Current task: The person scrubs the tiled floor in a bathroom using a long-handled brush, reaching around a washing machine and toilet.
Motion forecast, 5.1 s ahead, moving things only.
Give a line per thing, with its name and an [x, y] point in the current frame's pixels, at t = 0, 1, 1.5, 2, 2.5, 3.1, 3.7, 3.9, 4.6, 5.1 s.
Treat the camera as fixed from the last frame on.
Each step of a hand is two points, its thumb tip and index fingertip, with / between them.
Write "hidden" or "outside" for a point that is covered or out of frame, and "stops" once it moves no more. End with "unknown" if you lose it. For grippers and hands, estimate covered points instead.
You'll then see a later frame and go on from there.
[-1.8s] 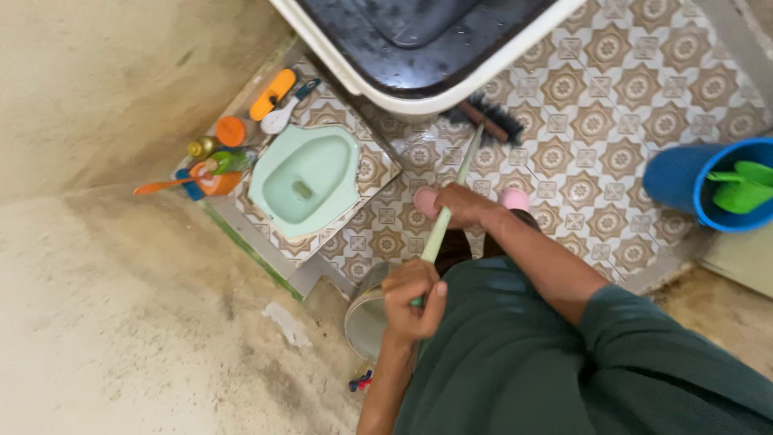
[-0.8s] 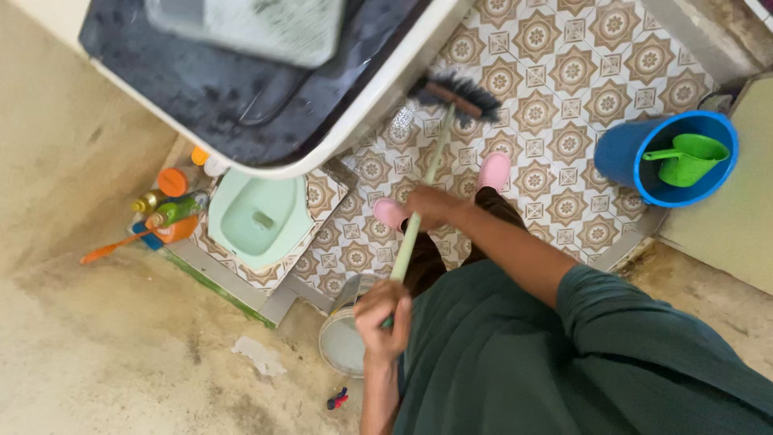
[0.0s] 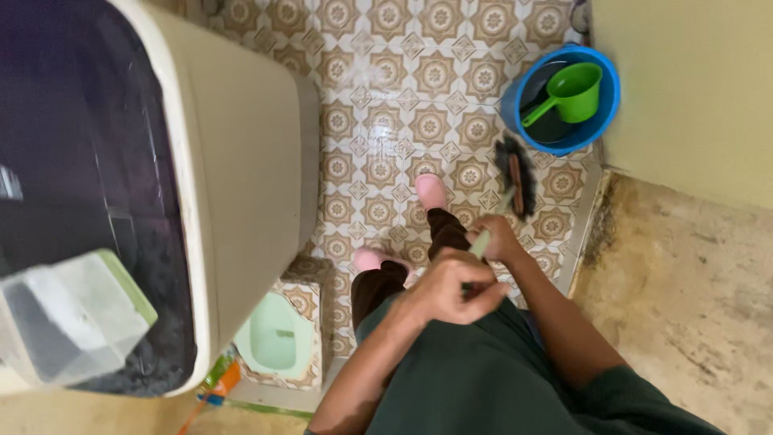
long-handled scrub brush with pale green handle: [504, 208] [228, 28] outside outside outside outside outside outside outside outside
left hand: [503, 285]/[471, 297] [134, 83]/[135, 124] outside/[200, 29] outside outside outside outside outside outside outside
right hand: [467, 235]/[479, 234] [236, 97]/[250, 101] [316, 84]/[327, 81] [349, 38]/[359, 40] outside [189, 16]/[207, 17] [377, 41]/[390, 36] [287, 42]/[292, 37] [158, 0]/outside [349, 26]/[365, 28]

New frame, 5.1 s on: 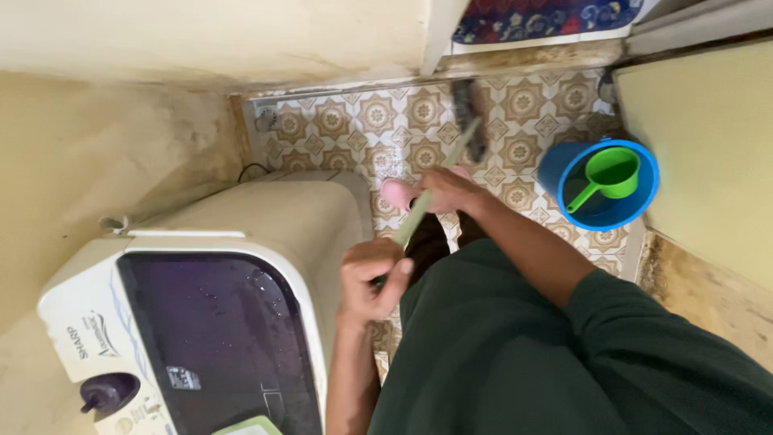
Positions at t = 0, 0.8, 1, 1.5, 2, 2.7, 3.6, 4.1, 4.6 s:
long-handled scrub brush with pale green handle: [451, 161] [263, 324] [190, 337] [244, 320] [253, 220] [224, 232] [292, 222] [345, 257] [378, 303]
left hand: [410, 259]/[390, 281] outside outside outside [258, 404]/[287, 411] outside/[340, 410] [364, 360]/[388, 368] [423, 400]/[443, 415] outside
right hand: [422, 207]/[434, 203] [293, 365]/[302, 349] [244, 379]/[255, 360] [291, 275]/[294, 262] [326, 244]/[331, 223] [304, 249]/[308, 241] [361, 230]/[364, 214] [399, 250]/[402, 235] [426, 271]/[425, 257]

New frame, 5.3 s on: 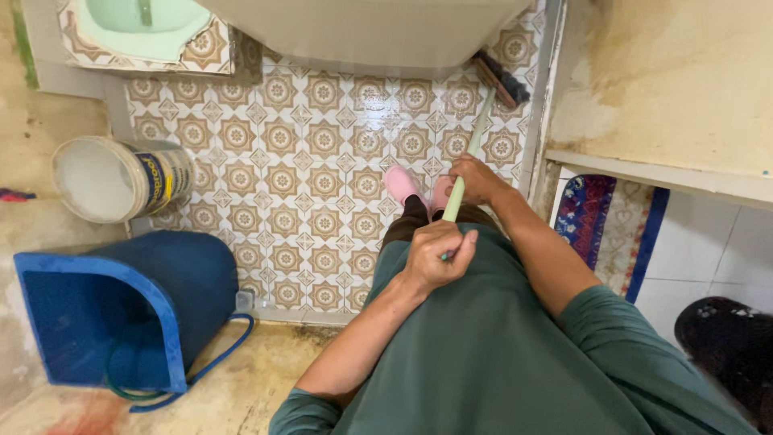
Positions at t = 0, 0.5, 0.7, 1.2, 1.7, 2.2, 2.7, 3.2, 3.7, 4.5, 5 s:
long-handled scrub brush with pale green handle: [473, 146] [470, 183] [453, 189] [322, 197] [233, 216] [344, 198] [484, 188] [462, 204] [292, 199] [277, 223] [425, 227]
left hand: [475, 231]/[452, 252] [466, 269]/[448, 299] [439, 257]/[420, 283] [260, 265]/[259, 289] [161, 306]/[183, 316] [284, 271]/[289, 294] [487, 261]/[460, 281] [452, 285]/[424, 292] [241, 280]/[246, 297] [199, 307]/[216, 324] [397, 294]/[376, 303]
right hand: [447, 191]/[458, 184] [440, 232]/[448, 222] [421, 232]/[433, 225] [310, 239]/[318, 235] [237, 267]/[244, 261] [320, 245]/[328, 242] [438, 218]/[452, 221] [425, 233]/[440, 233] [298, 237]/[310, 231] [271, 260]/[285, 255] [391, 241]/[404, 245]

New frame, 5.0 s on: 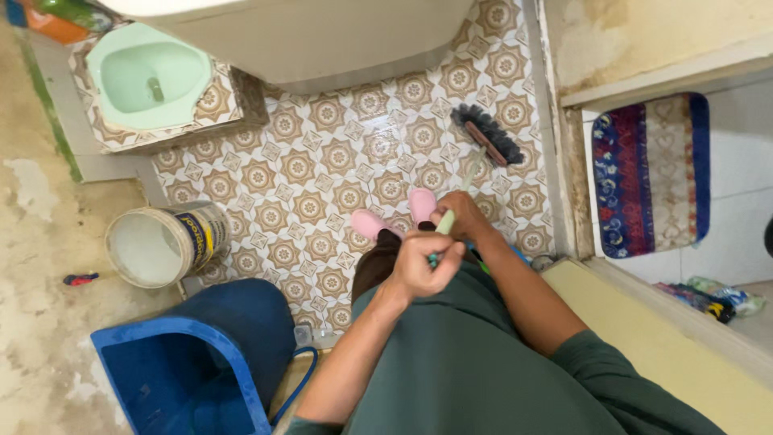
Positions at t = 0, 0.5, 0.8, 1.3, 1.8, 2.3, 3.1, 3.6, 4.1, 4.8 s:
long-handled scrub brush with pale green handle: [465, 184] [420, 198] [288, 219] [168, 286] [281, 232] [427, 211] [241, 214] [169, 264] [315, 216] [460, 190]
left hand: [459, 245]/[440, 261] [385, 254]/[379, 272] [233, 298]/[240, 308] [78, 390]/[106, 409] [204, 309]/[213, 328] [410, 275]/[389, 284] [164, 290]/[183, 305] [60, 359]/[89, 378] [246, 281]/[247, 294] [436, 240]/[419, 248]
right hand: [433, 217]/[448, 217] [397, 229]/[408, 226] [293, 259]/[301, 252] [184, 331]/[196, 323] [272, 268]/[287, 265] [401, 233]/[415, 235] [247, 250]/[257, 247] [180, 303]/[197, 298] [300, 240]/[314, 242] [433, 206]/[443, 211]

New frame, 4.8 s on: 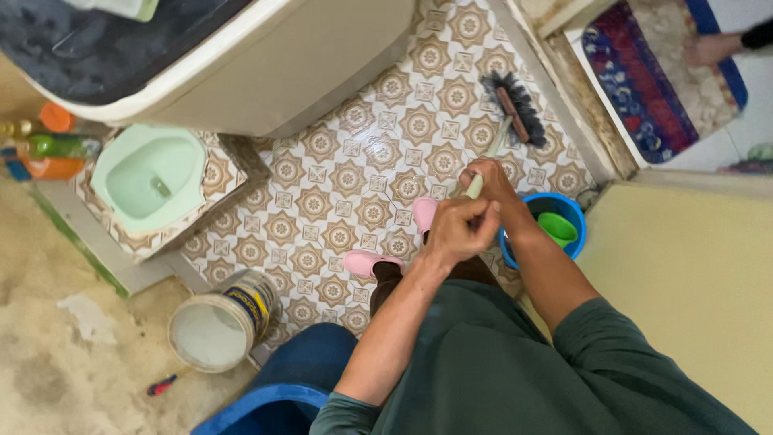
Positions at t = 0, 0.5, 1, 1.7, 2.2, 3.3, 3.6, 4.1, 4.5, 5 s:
long-handled scrub brush with pale green handle: [493, 151] [361, 200] [235, 349] [361, 230] [433, 191] [206, 341] [258, 287] [436, 151] [483, 150] [361, 227]
left hand: [498, 205]/[483, 222] [334, 287]/[345, 297] outside [342, 309]/[342, 327] [441, 268]/[433, 281] outside outside [425, 246]/[417, 263] [473, 228]/[456, 246] [329, 319]/[335, 324]
right hand: [466, 182]/[478, 182] [361, 240]/[370, 236] [261, 391]/[271, 381] [368, 263]/[374, 257] [437, 210]/[443, 208] [250, 364]/[251, 360] [284, 319]/[290, 312] [418, 188]/[422, 181] [449, 194]/[459, 189] [355, 266]/[362, 262]

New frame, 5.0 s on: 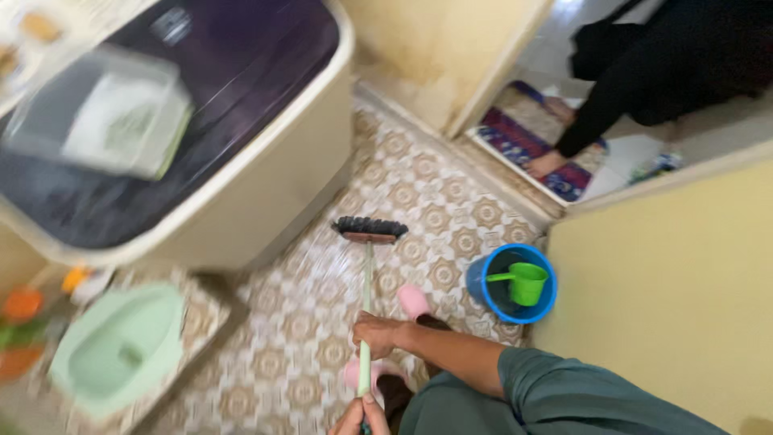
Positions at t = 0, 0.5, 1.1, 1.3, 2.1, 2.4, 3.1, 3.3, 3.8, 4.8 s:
long-handled scrub brush with pale green handle: [367, 303] outside [297, 385] [335, 306] [459, 202] [436, 230] outside outside [298, 374] [455, 195]
left hand: [366, 389]/[373, 394] outside outside [350, 394]/[358, 413] [494, 242]/[485, 262] [460, 277]/[453, 302] outside outside outside [490, 231]/[485, 252]
right hand: [369, 352]/[374, 346] outside [319, 431]/[329, 419] [345, 356]/[357, 344] [445, 247]/[456, 244] [423, 275]/[433, 273] outside outside [325, 404]/[334, 394] [441, 241]/[451, 239]

